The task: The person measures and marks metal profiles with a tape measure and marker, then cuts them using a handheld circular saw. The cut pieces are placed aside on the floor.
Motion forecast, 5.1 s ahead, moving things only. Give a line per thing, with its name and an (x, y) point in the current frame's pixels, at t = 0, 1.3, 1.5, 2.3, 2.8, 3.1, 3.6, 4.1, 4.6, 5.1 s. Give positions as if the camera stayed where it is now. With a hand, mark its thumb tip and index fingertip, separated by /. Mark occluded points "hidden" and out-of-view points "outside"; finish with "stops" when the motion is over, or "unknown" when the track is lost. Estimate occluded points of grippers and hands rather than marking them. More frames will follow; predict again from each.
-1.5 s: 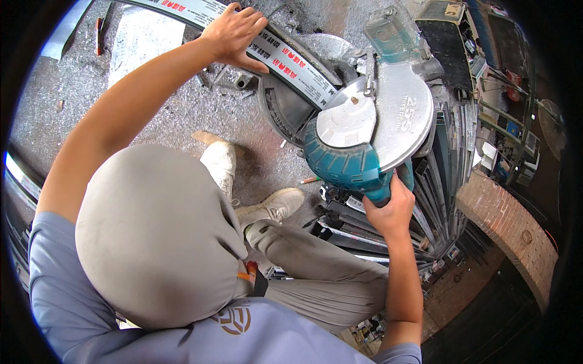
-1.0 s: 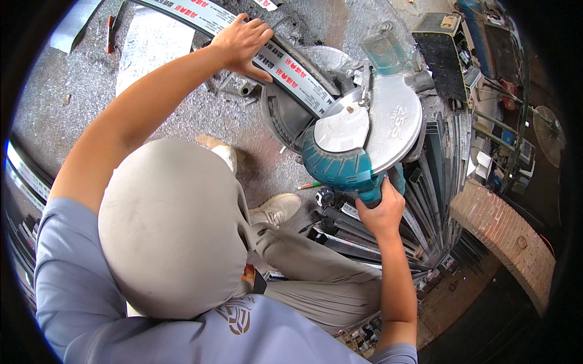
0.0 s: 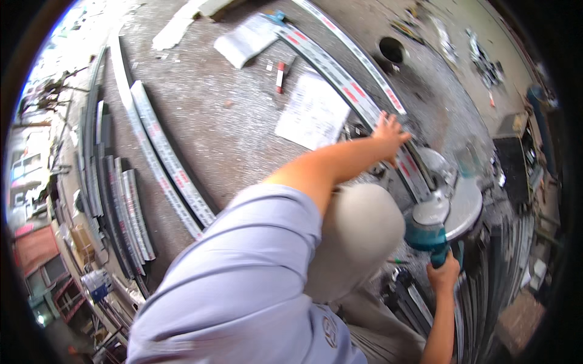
teal and silver miter saw: (439, 217) (467, 208) (469, 207) (476, 197) stops
short metal profile with printed film: (360, 100) (380, 124) (383, 128) (238, 130) (205, 158) (208, 147) (197, 139) (193, 138) stops
left hand: (395, 169)/(408, 134) (382, 159)/(400, 125) (365, 143)/(394, 125) (251, 143)/(276, 132) (210, 162)/(230, 154) (220, 152)/(234, 142) (246, 176)/(262, 165) (271, 189)/(276, 176) (252, 160)/(280, 164) (295, 193)/(296, 138)
right hand: (432, 263)/(442, 254) (469, 249)/(477, 234) (472, 246)/(479, 232) (500, 250)/(514, 238) (462, 331)/(467, 326) (449, 342)/(453, 334) (447, 343)/(447, 334) (446, 340)/(447, 333) (429, 349)/(429, 342) (426, 329)/(425, 320)

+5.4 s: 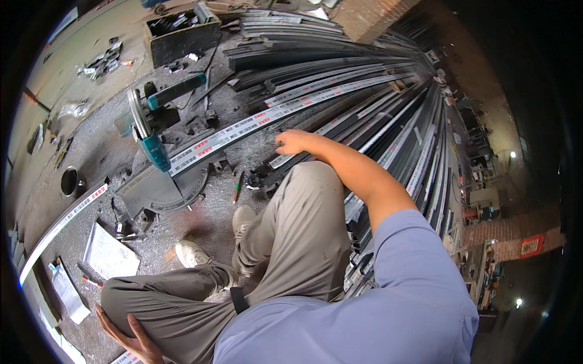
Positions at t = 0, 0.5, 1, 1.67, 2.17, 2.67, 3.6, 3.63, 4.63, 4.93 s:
long metal profile with printed film: (291, 106) (274, 117) (304, 119) (355, 117) (355, 122) (358, 135) (369, 130) (369, 129) (413, 176) hidden
left hand: (126, 317)/(97, 306) (123, 311)/(93, 298) (191, 235)/(184, 211) (209, 240)/(190, 216) (210, 251)/(193, 233) (207, 250)/(192, 228) (230, 189)/(223, 176) (236, 183)/(230, 170) (203, 271)/(201, 264) (140, 286)/(136, 291)
right hand: (278, 154)/(276, 146) (249, 145)/(240, 125) (254, 163)/(245, 151) (280, 154)/(297, 144) (284, 161)/(279, 169) (296, 167)/(289, 176) (271, 164)/(270, 175) (265, 165)/(265, 178) (316, 172)/(318, 165) (310, 157)/(297, 150)

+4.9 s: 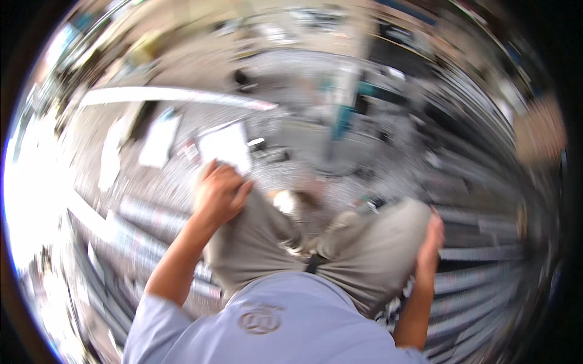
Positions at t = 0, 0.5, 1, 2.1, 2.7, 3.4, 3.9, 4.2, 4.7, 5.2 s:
short metal profile with printed film: (150, 217) (154, 230) (163, 230) (154, 230) stops
long metal profile with printed film: hidden (118, 238) (118, 238) (118, 238) (118, 238) (118, 238) (118, 238) (118, 238) (118, 238) (139, 262)
left hand: (248, 187)/(240, 188) (215, 223)/(212, 222) (238, 240)/(245, 241) (241, 203)/(247, 218) (248, 209)/(261, 222) (275, 181)/(287, 194) (233, 219)/(251, 219) (208, 252)/(225, 245) (199, 257)/(220, 244) (200, 269)/(186, 281)
right hand: (435, 216)/(430, 205) (441, 190)/(442, 184) (400, 195)/(405, 180) (319, 188)/(318, 186) (323, 225)/(319, 221) (354, 221)/(345, 225) (368, 231)/(364, 226) (401, 238)/(400, 226) (437, 243)/(439, 212) (409, 239)/(430, 226)

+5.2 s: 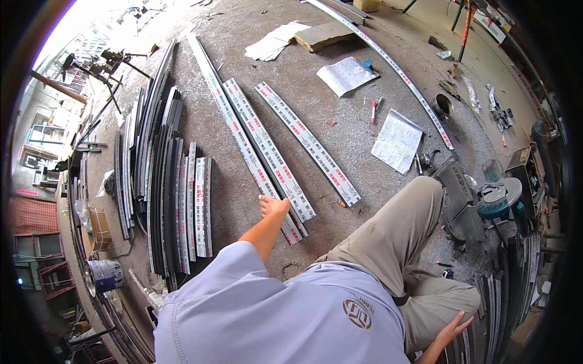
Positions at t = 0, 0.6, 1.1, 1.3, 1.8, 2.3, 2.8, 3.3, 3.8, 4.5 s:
long metal profile with printed film: (243, 141) (238, 141) (240, 135) (255, 135) (278, 105) (310, 133) (388, 212) (424, 268) (469, 310) (437, 259)
left hand: (288, 200)/(261, 197) (277, 210)/(250, 208) (276, 189)/(252, 189) (278, 157)/(274, 161) (295, 129)/(302, 134) (272, 96)/(281, 98) (329, 131)/(331, 135) (387, 187)/(387, 194) (409, 274)/(399, 264) (386, 240)/(396, 217)
right hand: (463, 313)/(473, 316) (447, 331)/(457, 340) (430, 299)/(443, 296) (405, 251)/(415, 234) (321, 179)/(344, 147) (382, 239)/(403, 218) (428, 327)/(447, 309) (435, 318)/(461, 307) (440, 330)/(464, 319) (427, 330)/(448, 317)

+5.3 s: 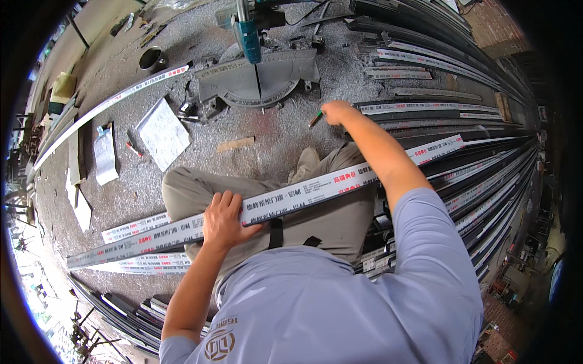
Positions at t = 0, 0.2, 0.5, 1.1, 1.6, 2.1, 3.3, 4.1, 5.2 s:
long metal profile with printed film: (278, 202) (278, 201) (279, 199) (240, 208) (199, 216) (191, 213) (245, 169) stops
black and silver tape measure: hidden hidden hidden (333, 120) (331, 122) (289, 170) (230, 239) (189, 263) (312, 252)
green marker pen: (316, 119) (313, 123) (319, 116) (330, 102) hidden hidden (261, 195) (439, 168) (377, 195)
left hand: (258, 225)/(238, 211) (256, 225)/(235, 211) (255, 222)/(234, 209) (262, 217)/(241, 201) (267, 211)/(249, 193) (275, 222)/(255, 191) (256, 225)/(250, 178) (216, 243)/(216, 232) (304, 217)/(300, 220)
right hand: (330, 120)/(327, 115) (320, 120)/(319, 116) (315, 118)/(314, 114) (333, 124)/(331, 106) (335, 113)/(340, 109) (309, 159)/(308, 139) (261, 212)/(270, 199) (440, 164)/(443, 159) (371, 186)/(366, 210)

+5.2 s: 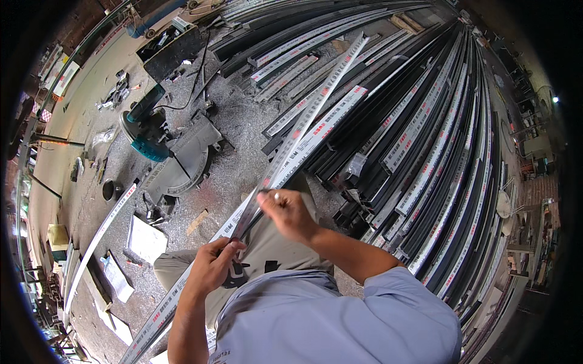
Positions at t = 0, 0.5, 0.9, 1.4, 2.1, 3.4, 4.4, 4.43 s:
long metal profile with printed film: (241, 221) (238, 218) (236, 219) (221, 242) (212, 253) (228, 246) stops
black and silver tape measure: (233, 270) (192, 297) (192, 297) (196, 302) (197, 304) (206, 305) stops
green marker pen: (275, 197) (319, 143) (310, 147) (314, 139) (240, 201) (272, 223) (268, 227) (268, 228)
left hand: (233, 247)/(239, 252) (200, 280)/(193, 270) (199, 282)/(183, 271) (201, 281)/(186, 271) stops
right hand: (263, 193)/(276, 214) (310, 145)/(310, 154) (302, 150)/(303, 159) (321, 113)/(294, 128) (255, 230)/(239, 212) (255, 229)/(249, 223) (254, 239)/(253, 237) (254, 239)/(253, 237)

